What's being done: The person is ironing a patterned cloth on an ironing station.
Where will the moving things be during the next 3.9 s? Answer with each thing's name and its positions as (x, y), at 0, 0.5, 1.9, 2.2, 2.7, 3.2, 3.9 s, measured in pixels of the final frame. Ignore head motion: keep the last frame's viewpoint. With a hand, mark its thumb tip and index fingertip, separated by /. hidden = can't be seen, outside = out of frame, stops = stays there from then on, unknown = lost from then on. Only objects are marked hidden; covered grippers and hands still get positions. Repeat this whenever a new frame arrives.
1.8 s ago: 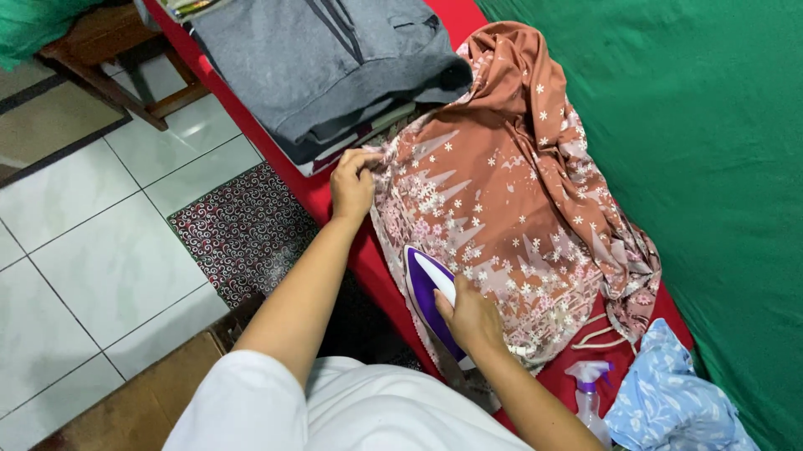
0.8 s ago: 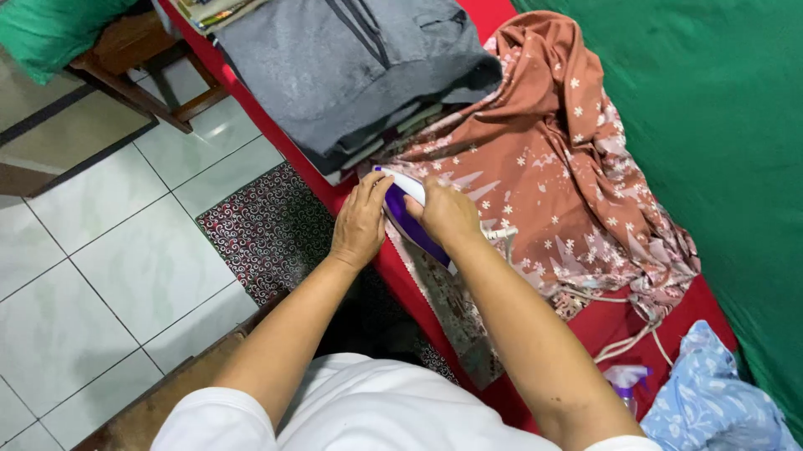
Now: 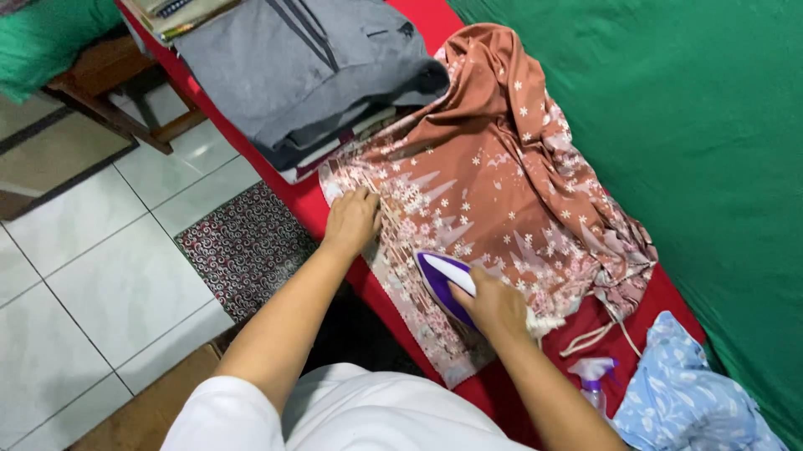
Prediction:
purple and white iron: (454, 291) (429, 242) (463, 164) (463, 171) (530, 271) (532, 262) (546, 223)
brown floral patterned cloth: (483, 194) (487, 187) (460, 199) stops
left hand: (379, 215)/(374, 203) (382, 131)/(377, 127) (398, 195)/(395, 152) (394, 193)/(392, 154) (393, 196)/(394, 155) (391, 200)/(394, 156) (438, 353)/(469, 337)
right hand: (452, 286)/(472, 276) (422, 239)/(445, 230) (460, 148)/(486, 150) (464, 156)/(487, 159) (544, 253)/(561, 269) (542, 241)/(564, 243) (526, 321)/(539, 309)

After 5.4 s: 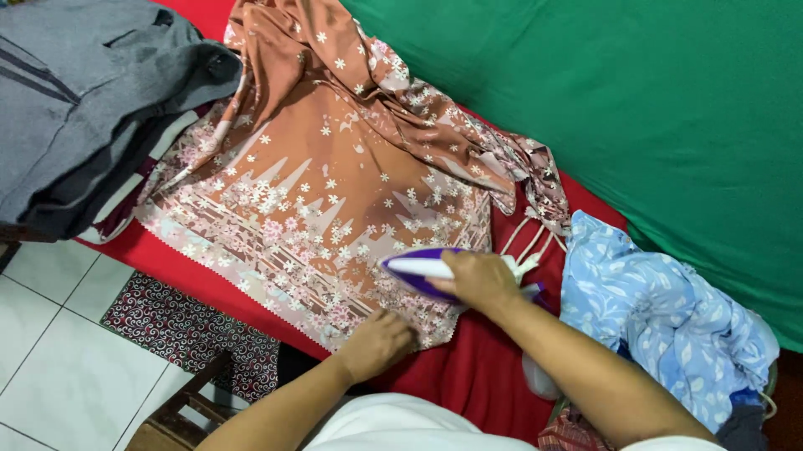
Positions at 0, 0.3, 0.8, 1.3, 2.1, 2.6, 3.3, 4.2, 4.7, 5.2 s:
purple and white iron: (438, 274) (450, 186) (426, 187) (392, 254) (367, 159) (318, 214) (454, 312) (518, 353) stops
brown floral patterned cloth: (345, 182) (341, 177) (334, 181) (339, 187) (339, 187) (339, 187) (339, 187) (341, 197) (337, 204) (333, 214)
left hand: (409, 355)/(412, 347) (383, 342)/(390, 332) (380, 351)/(374, 340) (250, 278)/(255, 256) (224, 293)/(228, 288) (217, 290)/(225, 288) (254, 273)/(262, 263) (248, 166)/(258, 158) (193, 240)/(205, 228) (295, 138)/(307, 124)
right hand: (430, 282)/(448, 266) (438, 175)/(461, 164) (409, 176)/(433, 160) (366, 254)/(395, 238) (335, 135)/(366, 130) (276, 198)/(312, 190) (459, 291)/(474, 312) (453, 303)/(461, 282) (412, 360)/(416, 360) (461, 266)/(462, 268)

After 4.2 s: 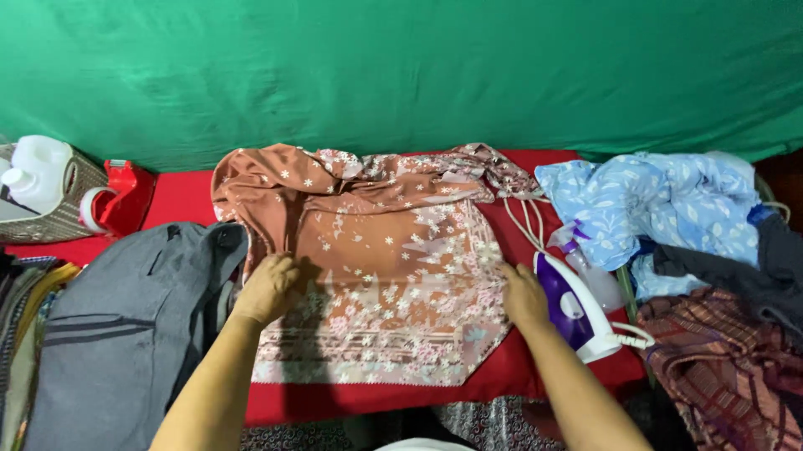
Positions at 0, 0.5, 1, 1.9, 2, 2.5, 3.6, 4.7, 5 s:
purple and white iron: (573, 308) (573, 308) (573, 308) (573, 308) (573, 308) (573, 308) (573, 308) (568, 298) (489, 327)
brown floral patterned cloth: (370, 263) (370, 271) (372, 280) (377, 243) (375, 242) (371, 252) (379, 271) (366, 269) (366, 269)
left hand: (294, 284)/(296, 273) (286, 368)/(287, 354) (312, 243)/(314, 226) (270, 142)/(262, 110) (288, 154)/(273, 125) (293, 197)/(270, 178) (266, 315)/(273, 293) (447, 378)/(460, 340) (431, 311)/(411, 268)
right hand: (508, 282)/(502, 263) (509, 350)/(512, 349) (493, 252)/(494, 253) (493, 163)/(506, 143) (482, 167)/(499, 145) (493, 141)/(491, 129) (414, 291)/(416, 257) (569, 288)/(586, 275) (490, 312)/(510, 304)

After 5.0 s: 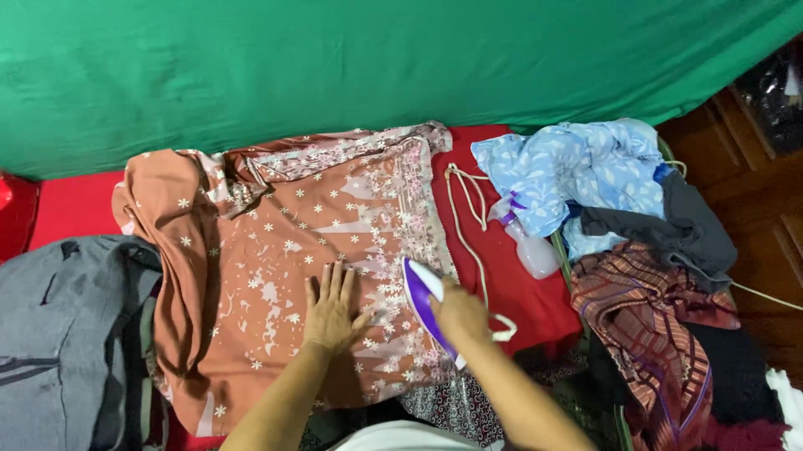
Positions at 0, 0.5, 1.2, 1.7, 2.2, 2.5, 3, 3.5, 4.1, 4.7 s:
purple and white iron: (433, 309) (427, 214) (430, 276) (403, 225) (388, 248) (346, 206) (381, 287) (321, 249) (283, 215) (318, 291)
brown floral patterned cloth: (301, 269) (301, 269) (301, 269) (301, 269) (301, 269) (301, 269) (301, 269) (290, 256) (273, 260) (269, 254)
left hand: (372, 305)/(348, 265) (368, 320)/(344, 273) (367, 314)/(344, 271) (362, 313)/(339, 269) (363, 314)/(332, 267) (354, 316)/(324, 270) (244, 316)/(197, 302) (186, 265)/(176, 242) (176, 257)/(168, 224) (183, 261)/(174, 245)
right hand: (430, 298)/(448, 287) (423, 188)/(445, 184) (414, 253)/(427, 246) (381, 206)/(392, 187) (363, 229)/(374, 206) (313, 185)/(322, 161) (340, 278)/(350, 254) (272, 241)/(277, 214) (218, 201)/(232, 182) (251, 287)/(267, 269)

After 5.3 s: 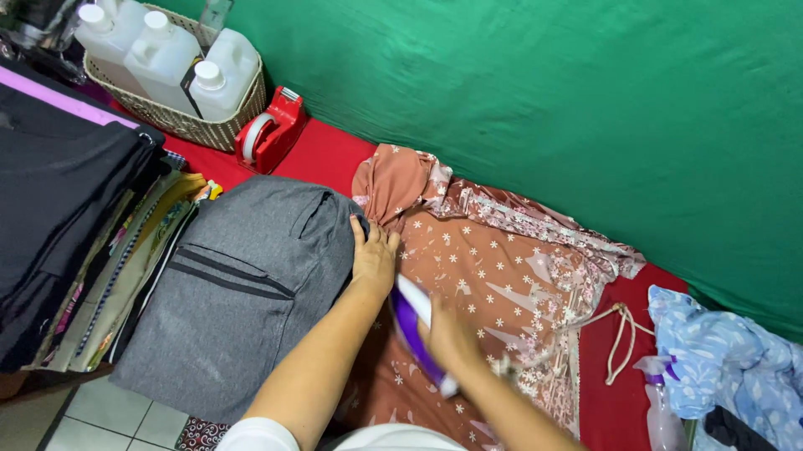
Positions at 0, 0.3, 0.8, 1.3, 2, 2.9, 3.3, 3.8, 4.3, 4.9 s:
purple and white iron: (423, 332) (425, 302) (422, 328) (442, 240) (465, 320) (544, 345) (521, 378) (544, 338) (587, 334) (599, 328)
brown floral patterned cloth: (473, 294) (473, 294) (473, 294) (473, 294) (473, 294) (473, 294) (473, 294) (473, 294) (484, 318) (485, 347)
left hand: (386, 256)/(386, 235) (386, 255)/(385, 234) (385, 253)/(386, 230) (382, 255)/(388, 229) (436, 299)/(426, 262) (441, 303)/(432, 265) (440, 304)/(431, 265) (436, 305)/(429, 267) (410, 252)/(416, 232) (401, 299)/(418, 278)
right hand: (420, 323)/(436, 293) (424, 289)/(443, 278) (432, 326)/(438, 290) (450, 230)/(463, 220) (491, 317)/(501, 295) (579, 333)/(596, 333) (561, 375)/(578, 358) (593, 336)/(607, 338) (643, 332)/(666, 322) (588, 361)/(576, 347)

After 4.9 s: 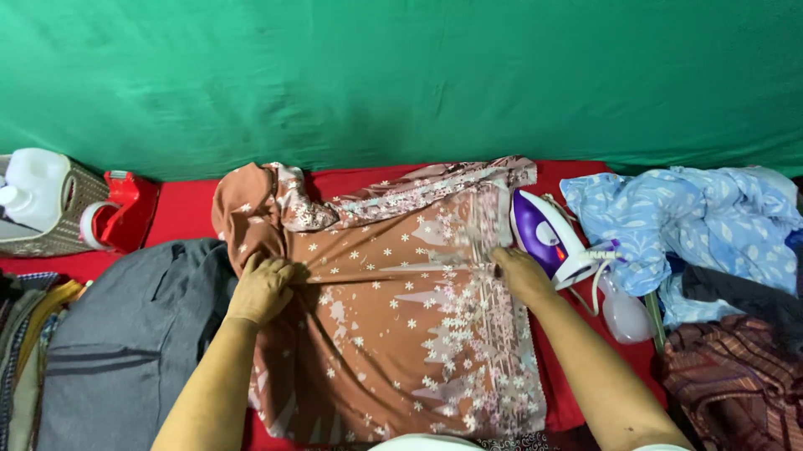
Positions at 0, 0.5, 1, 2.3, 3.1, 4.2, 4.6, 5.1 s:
brown floral patterned cloth: (383, 294) (387, 314) (384, 347) (375, 289) (377, 276) (376, 297) stops
left hand: (291, 287)/(298, 262) (293, 341)/(298, 338) (323, 356)/(322, 348) (315, 201)/(315, 181) (274, 166)/(271, 176) (339, 399)/(340, 348) (329, 385)/(329, 367) (361, 279)/(347, 248)
right hand: (509, 261)/(494, 254) (517, 340)/(496, 329) (494, 344)/(494, 338) (470, 172)/(463, 162) (477, 153)/(470, 148) (510, 346)/(520, 320) (523, 353)/(519, 327) (440, 284)/(438, 254)

